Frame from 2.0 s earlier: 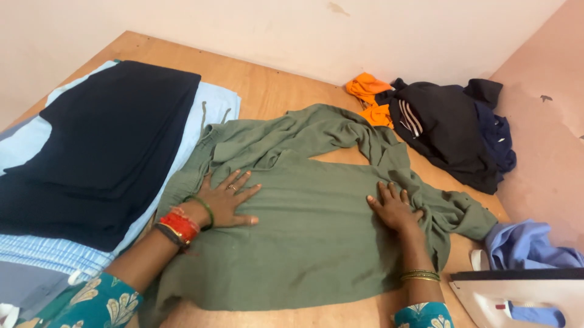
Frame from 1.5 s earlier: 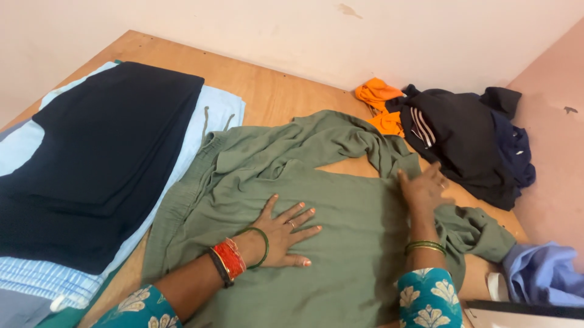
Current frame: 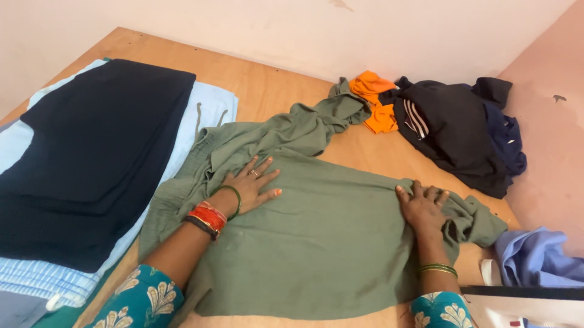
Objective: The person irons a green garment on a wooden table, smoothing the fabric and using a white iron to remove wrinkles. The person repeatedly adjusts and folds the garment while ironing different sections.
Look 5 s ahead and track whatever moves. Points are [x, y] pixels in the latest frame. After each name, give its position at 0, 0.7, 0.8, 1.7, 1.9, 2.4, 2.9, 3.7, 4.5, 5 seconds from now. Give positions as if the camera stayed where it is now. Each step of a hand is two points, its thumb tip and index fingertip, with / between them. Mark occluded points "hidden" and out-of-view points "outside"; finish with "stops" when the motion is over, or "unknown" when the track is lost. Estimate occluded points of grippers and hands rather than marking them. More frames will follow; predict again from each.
olive green trousers: [301, 214] [317, 230] [319, 240] [318, 254] [318, 254] [301, 226] [291, 210] [299, 234] [291, 220] [284, 251]
white and teal iron: [529, 308] [529, 308] [529, 308] [554, 311] [508, 273] [291, 288] [331, 243] [412, 248] [345, 219] [419, 290]
left hand: [278, 193]/[277, 169] [282, 230]/[288, 193] [280, 250]/[290, 212] [302, 288]/[313, 245] [288, 225]/[292, 191] [254, 187]/[262, 169] [287, 219]/[280, 192] [259, 198]/[262, 186] [273, 235]/[270, 216] [245, 261]/[248, 247]
right hand: [390, 189]/[408, 176] [383, 243]/[397, 222] [385, 250]/[400, 229] [525, 312]/[560, 307] [504, 300]/[544, 292] [310, 275]/[279, 242] [339, 223]/[328, 186] [421, 232]/[415, 197] [354, 197]/[345, 169] [426, 272]/[415, 231]

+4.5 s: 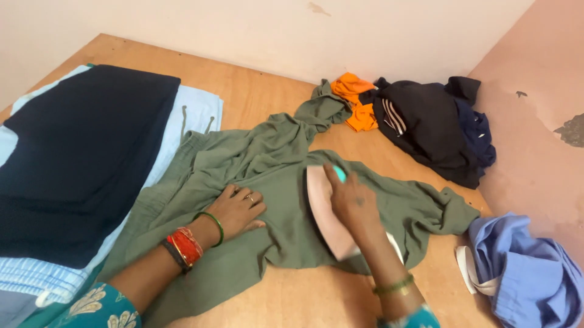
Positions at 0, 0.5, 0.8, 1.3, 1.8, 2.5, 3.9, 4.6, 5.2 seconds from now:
olive green trousers: [274, 205] [268, 232] [260, 226] [257, 212] [252, 212] [263, 224] [258, 225] [261, 225] [255, 212]
white and teal iron: [330, 210] [397, 270] [316, 246] [322, 207] [388, 230] [323, 203] [326, 194] [342, 232] [341, 206]
left hand: [263, 226]/[260, 209] [237, 251]/[240, 239] [274, 204]/[275, 182] [256, 195]/[257, 172] [291, 282]/[277, 269] [262, 206]/[261, 186] [271, 211]/[265, 184] [262, 211]/[258, 180] [254, 201]/[246, 190]
right hand: [338, 189]/[330, 163] [403, 254]/[393, 218] [329, 232]/[315, 198] [333, 186]/[321, 162] [398, 216]/[390, 185] [332, 179]/[323, 156] [336, 173]/[326, 151] [361, 215]/[346, 187] [352, 184]/[341, 163]

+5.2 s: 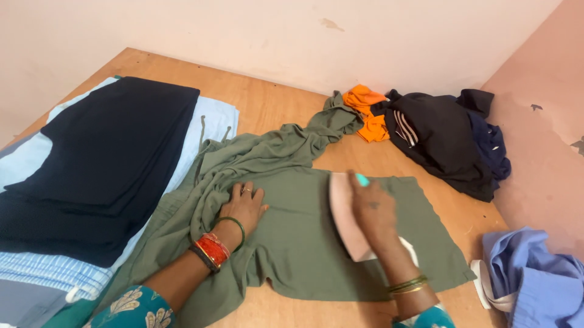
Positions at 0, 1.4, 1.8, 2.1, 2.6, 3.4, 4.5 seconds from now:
olive green trousers: [274, 219] [259, 193] [273, 207] [253, 200] [248, 199] [239, 197] [272, 224]
white and teal iron: [350, 215] [392, 225] [394, 246] [338, 219] [406, 220] [500, 268] [509, 271]
left hand: [266, 207]/[258, 197] [287, 219]/[290, 213] [271, 213]/[273, 202] [309, 239]/[310, 208] [309, 240]/[309, 208] [293, 216]/[294, 185] [299, 204]/[288, 192]
right hand: [363, 194]/[352, 173] [400, 207]/[398, 182] [408, 230]/[400, 201] [353, 200]/[344, 174] [419, 203]/[417, 178] [506, 289]/[556, 300] [351, 198]/[351, 195]

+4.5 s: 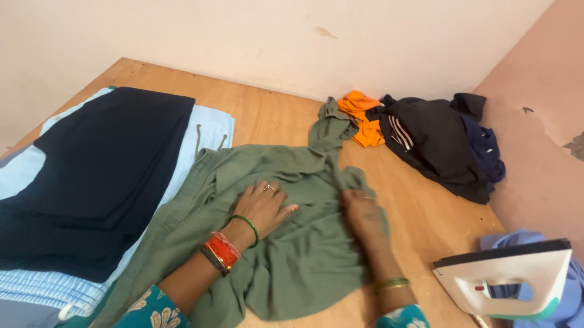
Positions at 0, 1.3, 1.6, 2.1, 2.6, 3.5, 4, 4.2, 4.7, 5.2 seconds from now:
olive green trousers: [269, 232] [282, 241] [289, 244] [284, 231] [299, 221] [324, 206] [324, 206] [303, 225] [303, 219] [300, 237]
left hand: [295, 211]/[284, 199] [270, 182]/[256, 184] [260, 191]/[258, 167] [209, 147]/[205, 144] [206, 148]/[202, 143] [334, 168]/[324, 115] [295, 163]/[292, 138] [255, 189]/[252, 171] [248, 198]/[242, 171] [244, 187]/[232, 163]
right hand: [347, 203]/[347, 200] [317, 227]/[319, 223] [333, 203]/[325, 185] [400, 199]/[400, 188] [440, 165]/[439, 150] [449, 160]/[443, 127] [353, 211]/[363, 193] [401, 201]/[421, 190] [400, 159]/[398, 140] [375, 214]/[389, 187]

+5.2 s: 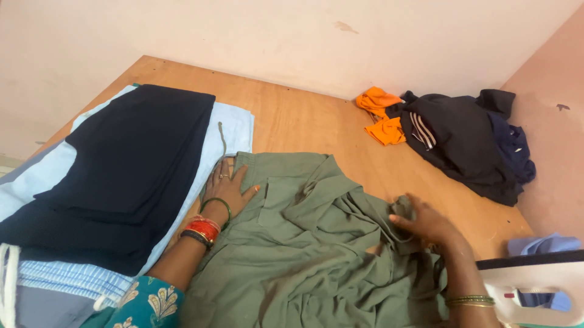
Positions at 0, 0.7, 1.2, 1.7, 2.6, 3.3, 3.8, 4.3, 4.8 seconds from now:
olive green trousers: [315, 241] [317, 227] [315, 232] [325, 233] [328, 237] [328, 237] [313, 240] [324, 229] [314, 234]
white and teal iron: [534, 288] [534, 288] [534, 288] [534, 288] [567, 295] [479, 218] [297, 187] [348, 190] [357, 210]
left hand: [258, 189]/[247, 165] [242, 191]/[249, 171] [274, 217]/[275, 184] [299, 225]/[295, 192] [289, 231]/[285, 194] [276, 196]/[269, 178] [268, 192]/[260, 164] [268, 194]/[263, 171] [242, 186]/[253, 175]
right hand: [393, 219]/[407, 190] [437, 179]/[437, 161] [392, 229]/[388, 227] [356, 199]/[363, 184] [442, 269]/[464, 246] [474, 235]/[504, 229] [302, 172]/[289, 150] [359, 172]/[350, 153] [363, 190]/[353, 165]

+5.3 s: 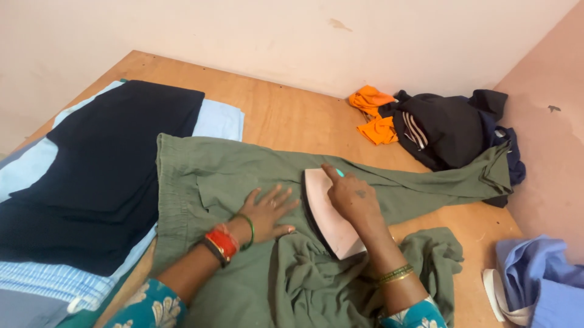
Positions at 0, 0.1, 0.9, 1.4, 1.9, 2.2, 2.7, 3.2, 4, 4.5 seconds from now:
olive green trousers: [297, 228] [301, 223] [303, 209] [303, 199] [301, 213] [303, 227] [307, 232] [296, 231] [303, 216] [306, 212]
white and teal iron: [330, 211] [342, 195] [336, 172] [349, 216] [330, 183] [356, 213] [493, 212] [554, 301] [533, 296] [533, 296]
left hand: [293, 227]/[296, 197] [292, 228]/[296, 203] [294, 226]/[298, 201] [302, 233]/[307, 227] [301, 237]/[294, 225] [277, 253]/[271, 238] [279, 217]/[276, 200] [253, 210]/[258, 195] [289, 166]/[281, 146] [254, 134]/[254, 123]
right hand: [338, 187]/[327, 163] [345, 174]/[336, 153] [342, 150]/[334, 132] [349, 190]/[333, 168] [338, 158]/[329, 141] [364, 184]/[353, 165] [511, 215]/[535, 214] [555, 324]/outside [367, 199]/[370, 182] [399, 178]/[407, 164]

